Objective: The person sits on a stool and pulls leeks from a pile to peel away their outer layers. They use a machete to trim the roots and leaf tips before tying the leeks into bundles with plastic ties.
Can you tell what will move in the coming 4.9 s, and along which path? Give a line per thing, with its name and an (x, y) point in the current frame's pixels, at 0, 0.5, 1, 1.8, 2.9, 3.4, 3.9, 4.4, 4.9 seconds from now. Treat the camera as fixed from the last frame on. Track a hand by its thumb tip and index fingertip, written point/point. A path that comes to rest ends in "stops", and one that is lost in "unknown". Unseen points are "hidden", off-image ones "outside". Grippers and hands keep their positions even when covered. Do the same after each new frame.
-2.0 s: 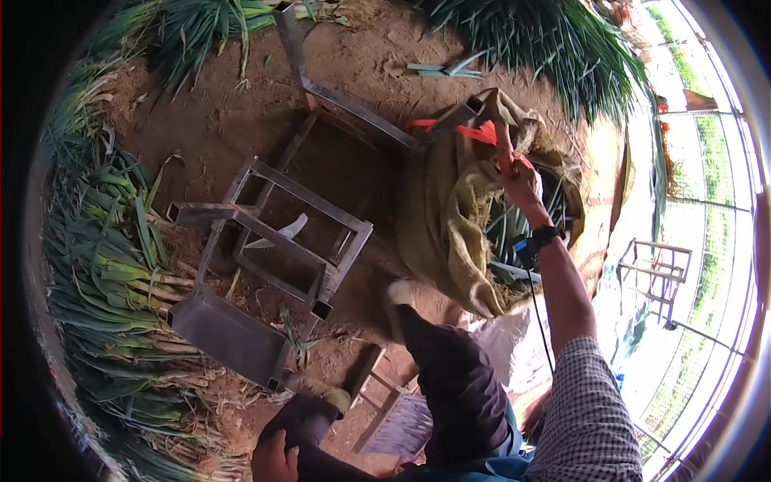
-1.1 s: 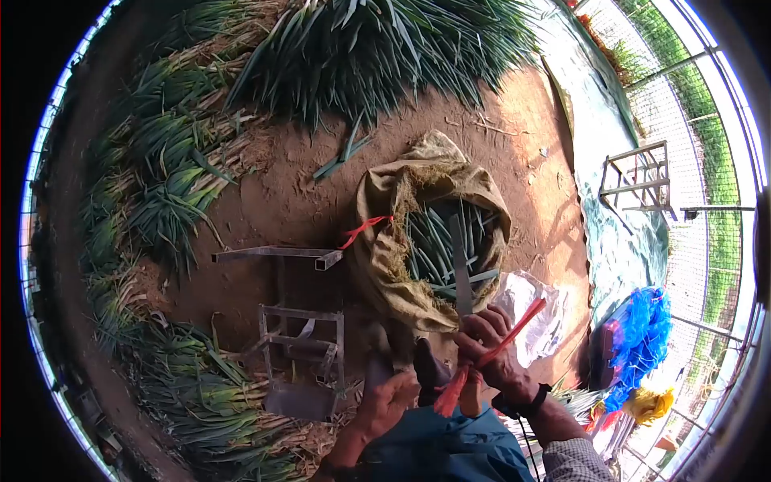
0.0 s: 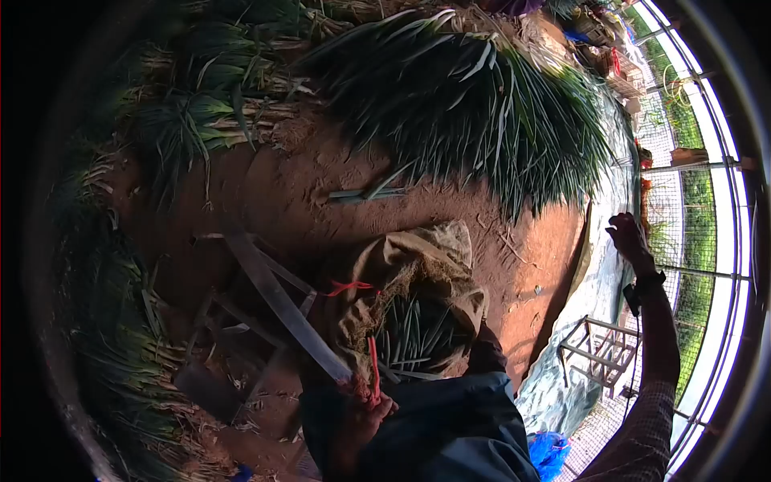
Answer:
machete: (296, 321) (385, 357) (414, 361) (387, 389) (272, 460) (183, 402) (210, 448) (227, 472) outside
red plastic tie: (373, 368) (355, 393) (343, 409) (344, 437) (284, 475) (237, 455) outside outside outside
green leek leaf cuttings: (367, 193) (367, 193) (375, 201) (427, 330) hidden hidden hidden hidden hidden
left hand: (389, 400)/(389, 402) (371, 432)/(363, 429) (366, 424)/(361, 424) (359, 450)/(354, 453) outside/(291, 480) outside unknown
right hand: (608, 230)/(611, 225) (414, 207)/(410, 193) (386, 197)/(386, 194) (425, 340)/(431, 331) (308, 466)/(305, 453) (246, 469)/(250, 467) unknown

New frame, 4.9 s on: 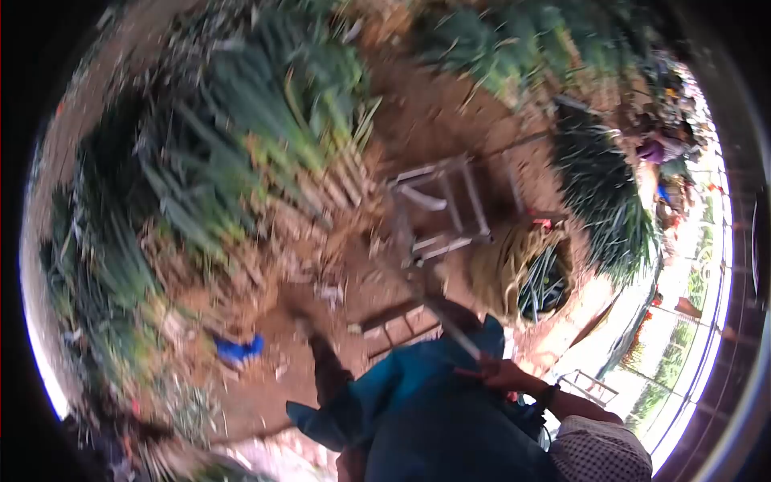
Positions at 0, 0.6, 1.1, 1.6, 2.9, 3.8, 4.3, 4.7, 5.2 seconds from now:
machete: (446, 323) (533, 309) (534, 304) (510, 287) (465, 295) (454, 301) (459, 289) (451, 262) (444, 265)
red plastic tie: (470, 374) (493, 347) hidden hidden (454, 286) (440, 293) (441, 281) (440, 255) (425, 260)
bunch of leek peel scraps: (329, 280) (329, 280) (329, 280) (320, 278) (311, 266) (311, 266) (311, 266) (311, 266) (303, 262)
left hand: (361, 446)/(361, 442) (341, 311)/(343, 315) (355, 326)/(354, 329) (327, 283)/(324, 286) (351, 330)/(352, 333) (350, 337)/(352, 337) (319, 294)/(313, 289) (302, 266)/(294, 258) (305, 265)/(292, 261)
right hand: (487, 383)/(480, 369) (499, 347)/(496, 351) (512, 353)/(509, 353) (490, 315)/(487, 312) (468, 292)/(455, 290) (454, 300)/(441, 293) (455, 289)/(446, 281) (452, 272)/(448, 261) (437, 272)/(433, 259)

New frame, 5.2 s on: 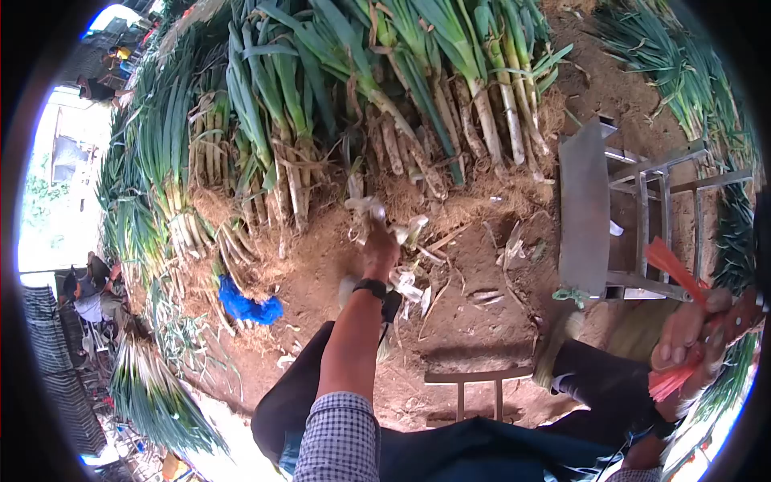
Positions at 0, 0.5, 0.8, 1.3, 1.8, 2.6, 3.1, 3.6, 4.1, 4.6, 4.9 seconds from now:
machete: (741, 316) (745, 314) (745, 304) (741, 283) (731, 337) hidden hidden (685, 406) hidden hidden hidden
red plastic tie: (696, 293) (708, 295) (713, 284) (698, 271) (695, 323) (746, 308) hidden (639, 439) hidden hidden hidden
bunch of leek peel scraps: (392, 235) (397, 265) (398, 257) (407, 282) (403, 274) (471, 238) (452, 217) (442, 193) (424, 210) (389, 255) (378, 266)
left hand: (391, 231)/(374, 217) (407, 298)/(395, 297) (407, 234)/(361, 237) (393, 286)/(392, 274) (423, 300)/(413, 275) (520, 267)/(522, 252) (473, 255)/(478, 243) (478, 258)/(482, 232) (507, 315)/(535, 276) (424, 295)/(442, 251) (397, 246)/(406, 208)
right hand: (717, 334)/(712, 296) (730, 334)/(721, 290) (732, 321)/(727, 280) (727, 299)/(711, 268) (717, 350)/(709, 320) unknown

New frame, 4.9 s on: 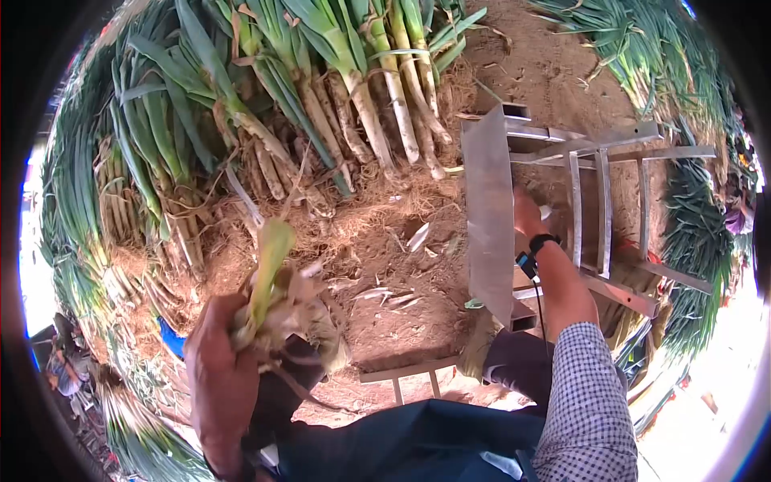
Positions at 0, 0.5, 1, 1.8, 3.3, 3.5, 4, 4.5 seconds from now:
bunch of leek peel scraps: (277, 301) (259, 360) (210, 315) (182, 365) (234, 353) (278, 426) (340, 394) (308, 381)
white leek skin strip: (545, 212) (617, 180) (350, 310) (370, 285) (256, 396) (319, 442) (354, 413) (327, 374)
left hand: (244, 342)/(240, 306) (252, 380)/(233, 357) (217, 357)/(195, 332) (178, 395)/(161, 368) (274, 375)/(284, 361) (310, 365)/(313, 347) (357, 401)/(361, 382) (315, 387)/(313, 370)
right hand: (510, 208)/(513, 195) (618, 208)/(616, 203) (365, 326)/(353, 300) (377, 289)/(373, 271) (284, 420)/(283, 400) outside/(215, 462) (359, 408)/(329, 376) (366, 415)/(354, 396)

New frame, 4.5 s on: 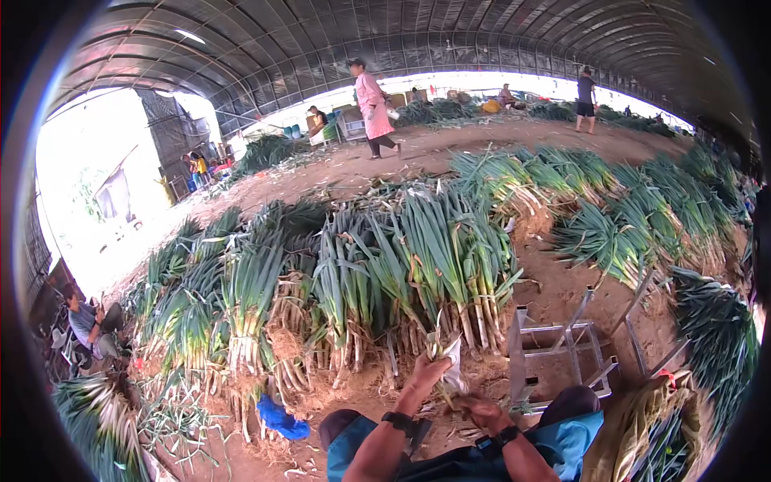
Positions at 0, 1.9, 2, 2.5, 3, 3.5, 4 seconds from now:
bunch of leek peel scraps: (443, 368) (369, 210) (342, 181) hidden hidden hidden hidden
white leek skin strip: (453, 361) (356, 214) (337, 197) hidden hidden hidden hidden
left hand: (449, 361)/(450, 356) (344, 345)/(344, 339) (348, 348)/(346, 340) (237, 343)/(223, 324) unknown
right hand: (457, 402)/(451, 400) (408, 201)/(406, 184) (417, 147)/(421, 131) (603, 253)/(596, 213) unknown

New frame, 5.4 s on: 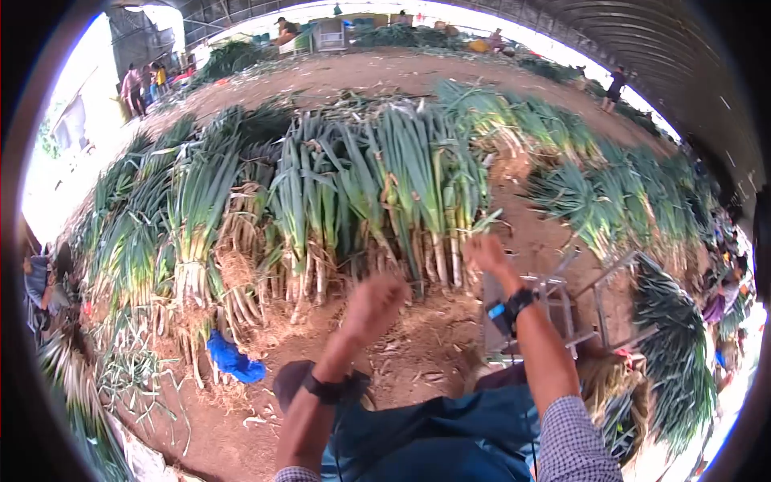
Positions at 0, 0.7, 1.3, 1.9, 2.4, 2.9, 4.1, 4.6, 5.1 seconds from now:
leek with long bent leaves: (375, 227) (374, 228) (385, 205) (372, 231) (355, 184) (277, 235) (271, 238) stops
left hand: (405, 295)/(406, 281) (381, 314)/(382, 303) (394, 318)/(392, 309) (385, 325)/(385, 315) (362, 289)/(349, 270) (287, 302)/(292, 304) (229, 328)/(223, 309) (327, 287)/(318, 275) (325, 262)/(319, 257)
right hand: (465, 247)/(468, 257) (394, 288)/(402, 282) (401, 273)/(403, 275) (375, 287)/(385, 280) (350, 238)/(351, 238) (345, 299)/(349, 284) (671, 227)/(666, 219) (436, 175)/(437, 188) (369, 202)/(367, 216)

